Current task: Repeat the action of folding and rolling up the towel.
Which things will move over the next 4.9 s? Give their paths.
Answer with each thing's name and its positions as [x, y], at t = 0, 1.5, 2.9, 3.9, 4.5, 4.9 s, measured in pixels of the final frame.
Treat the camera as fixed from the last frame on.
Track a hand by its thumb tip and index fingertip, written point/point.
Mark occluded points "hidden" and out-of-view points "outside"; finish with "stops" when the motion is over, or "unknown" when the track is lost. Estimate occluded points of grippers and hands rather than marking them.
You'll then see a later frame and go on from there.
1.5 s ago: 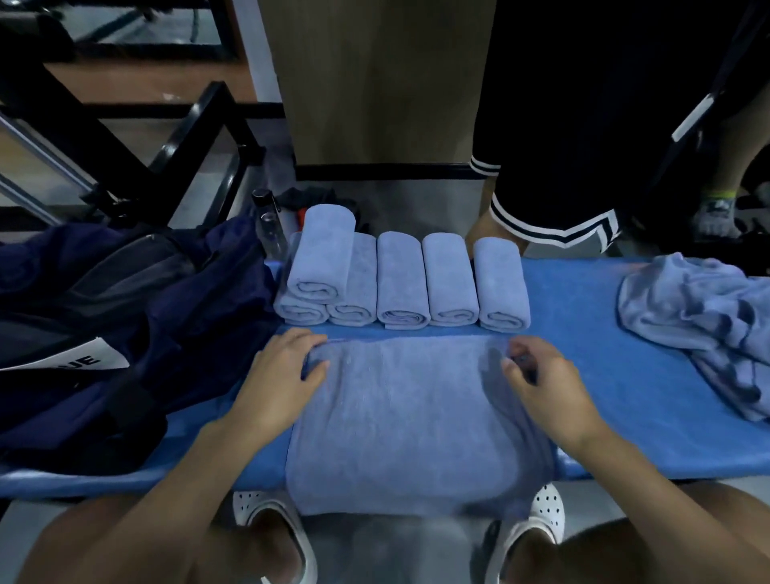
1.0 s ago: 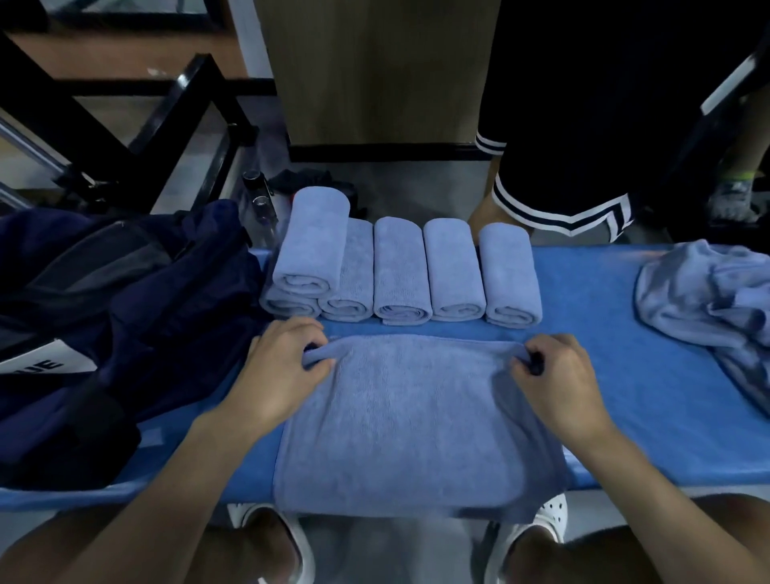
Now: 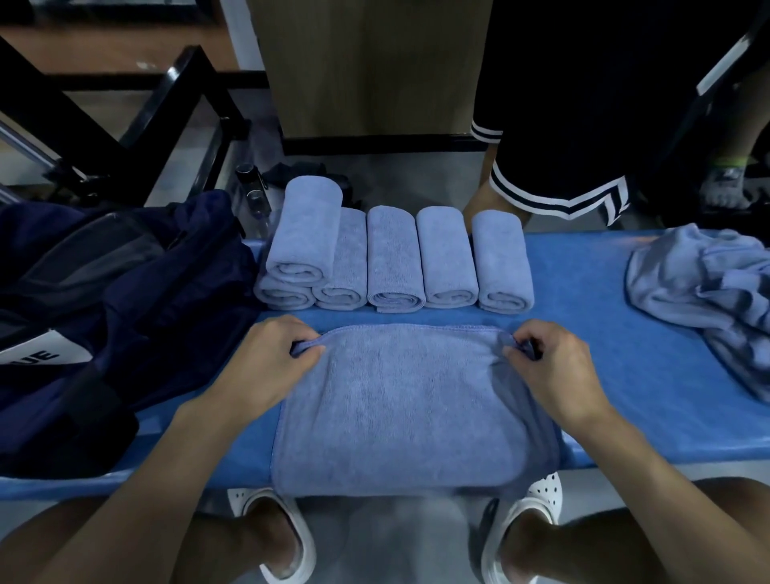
light blue towel: [415, 409] [475, 455] [497, 435] [504, 517] [517, 392] [446, 532]
left hand: [315, 348]/[305, 361] [166, 329]/[140, 321] [115, 227]/[142, 265] [133, 307]/[182, 314] [129, 393]/[169, 363] [248, 545]/[246, 553]
right hand: [510, 344]/[519, 356] outside outside outside outside [666, 542]/[675, 565]

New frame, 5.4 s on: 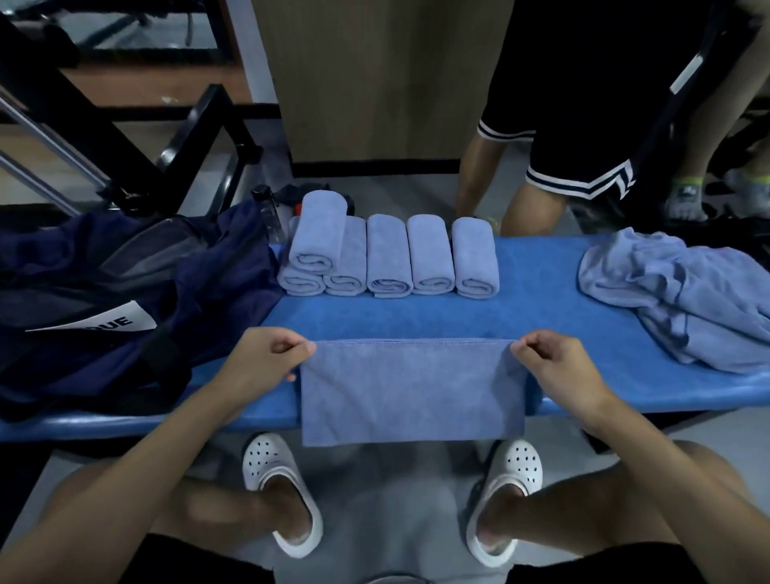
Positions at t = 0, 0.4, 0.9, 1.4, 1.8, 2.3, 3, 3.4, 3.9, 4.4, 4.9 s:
light blue towel: [413, 391] [412, 389] [411, 387] [412, 385] [404, 370] [405, 371] [399, 381] [406, 383] [389, 380] [389, 376] [389, 371]
left hand: [310, 346]/[311, 355] [316, 342]/[315, 355] [316, 336]/[314, 354] [364, 359]/[369, 341] [377, 357]/[376, 321] [362, 371]/[361, 332] [369, 382]/[359, 359] [394, 380]/[393, 342] [359, 356]/[362, 351] [354, 326]/[343, 326] [347, 315]/[344, 315]
right hand: [514, 344]/[517, 358] [502, 337]/[506, 350] [497, 335]/[505, 346] [464, 362]/[470, 336] [430, 356]/[434, 328] [448, 357]/[446, 329] [433, 362]/[438, 347] [438, 365]/[445, 354] [410, 354]/[400, 334] [412, 324]/[434, 328] [420, 315]/[432, 313]

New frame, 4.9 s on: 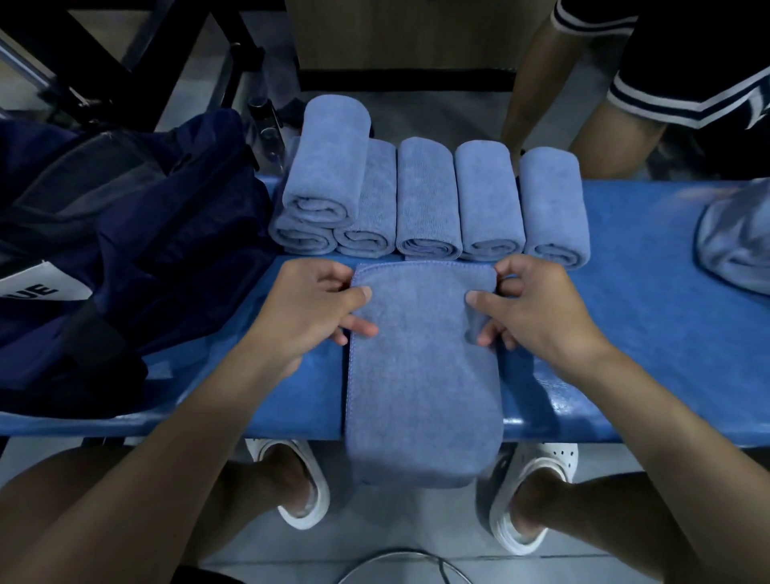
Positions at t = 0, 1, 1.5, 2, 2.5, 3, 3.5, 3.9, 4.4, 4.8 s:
light blue towel: [423, 371] [424, 388] [426, 391] [425, 387] [424, 377] [424, 396] [422, 394] [423, 339] [429, 373] [430, 379]
left hand: [366, 289]/[363, 289] [358, 335]/[360, 329] [379, 337]/[361, 338] [386, 341]/[382, 304] [377, 312]/[384, 281] [395, 343]/[379, 336] [391, 360]/[377, 332] [385, 322]/[382, 274] [405, 360]/[388, 358] [405, 400]/[411, 332]
right hand: [470, 293]/[488, 292] [484, 341]/[464, 319] [474, 321]/[496, 341] [463, 347]/[470, 300] [472, 313]/[484, 289] [473, 344]/[492, 352] [464, 368]/[462, 311] [466, 325]/[473, 283] [473, 339]/[484, 348] [457, 397]/[446, 307]

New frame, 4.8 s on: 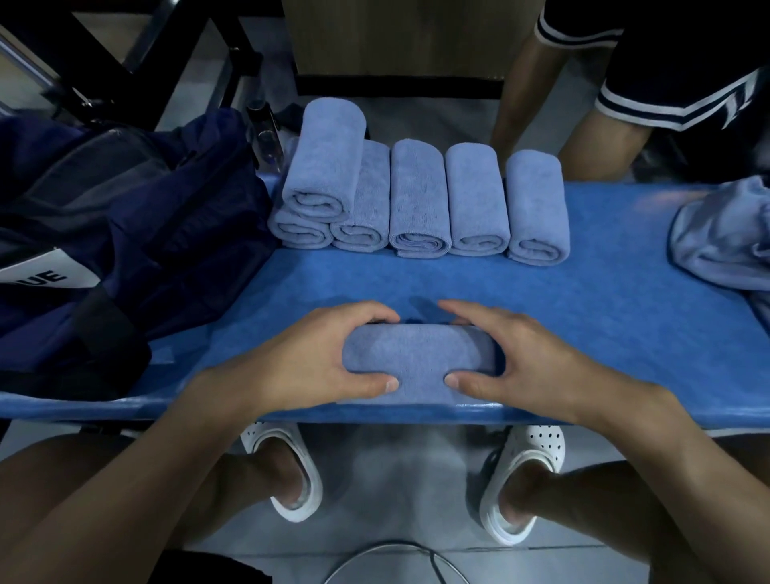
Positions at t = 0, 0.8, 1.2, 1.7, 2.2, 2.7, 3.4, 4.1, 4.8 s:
light blue towel: [420, 362] [428, 236] [418, 176] [400, 157] [395, 169] [392, 162] [410, 166] [399, 161] [399, 161]
left hand: [396, 382]/[403, 319] [394, 210]/[366, 190] [423, 108]/[402, 107] [359, 120]/[359, 120] [368, 155]/[366, 124] [374, 175]/[367, 134] [421, 146]/[414, 137] outside outside
right hand: [444, 379]/[435, 296] [446, 270]/[461, 254] [406, 149]/[430, 121] [380, 125]/[417, 124] [375, 152]/[406, 142] [380, 160]/[399, 114] [456, 204]/[459, 170] outside outside

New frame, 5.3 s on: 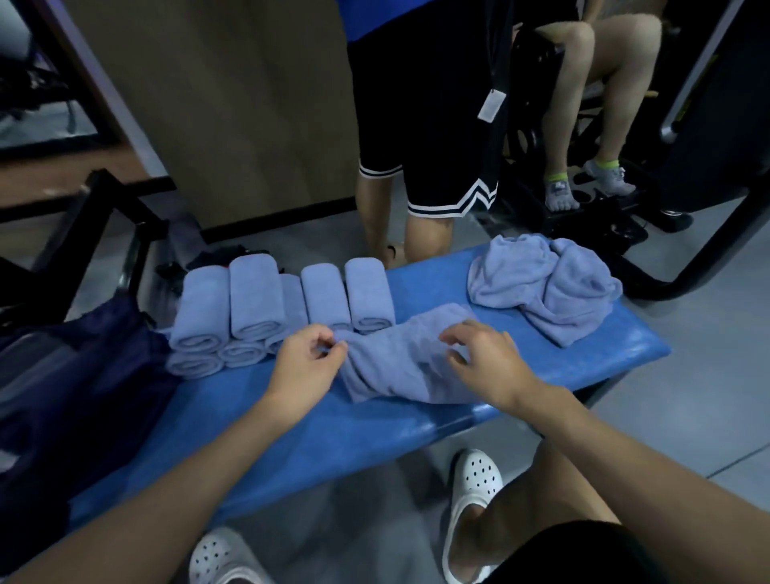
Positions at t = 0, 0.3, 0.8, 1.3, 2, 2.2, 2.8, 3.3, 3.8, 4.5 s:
light blue towel: [407, 359] [377, 387] [360, 367] [344, 394] [347, 395] [347, 393] [321, 363] [257, 332] [317, 405] [313, 401]
left hand: [340, 344]/[335, 356] [280, 399]/[275, 409] [243, 342]/[242, 368] [231, 385]/[224, 379] [271, 422]/[267, 426] [271, 415]/[257, 415] [170, 326]/[181, 341] [10, 233]/[34, 250] [204, 418]/[191, 394] [181, 395]/[183, 400]
right hand: [450, 350]/[439, 339] [455, 388]/[467, 375] [454, 316]/[462, 333] [417, 344]/[431, 333] [436, 398]/[449, 410] [442, 377]/[448, 384] [442, 305]/[428, 303] [405, 219]/[395, 220] [394, 339]/[393, 326] [401, 347]/[424, 358]

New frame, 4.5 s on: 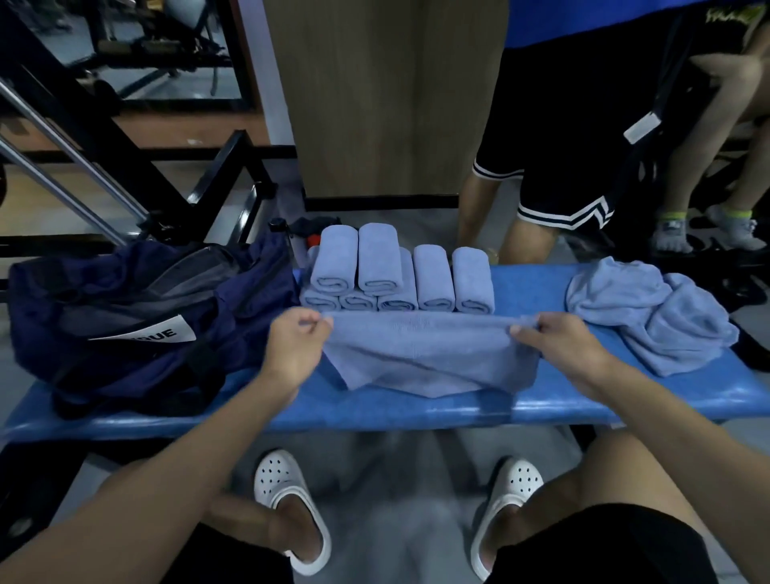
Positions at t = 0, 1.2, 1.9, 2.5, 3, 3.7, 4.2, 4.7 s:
light blue towel: [427, 352] [418, 302] [410, 283] [418, 298] [419, 265] [416, 394] [411, 382] [414, 377]
left hand: [327, 318]/[326, 323] [287, 227]/[286, 203] [272, 211]/[279, 206] [279, 189]/[280, 195] [284, 222]/[292, 229] [349, 377]/[335, 397] [337, 339]/[328, 335] [334, 330]/[330, 332]
right hand: [510, 329]/[533, 341] [545, 256]/[533, 222] [557, 216]/[554, 227] [567, 194]/[574, 206] [560, 239]/[564, 248] [490, 385]/[491, 394] [478, 337]/[484, 333] [484, 320]/[484, 323]

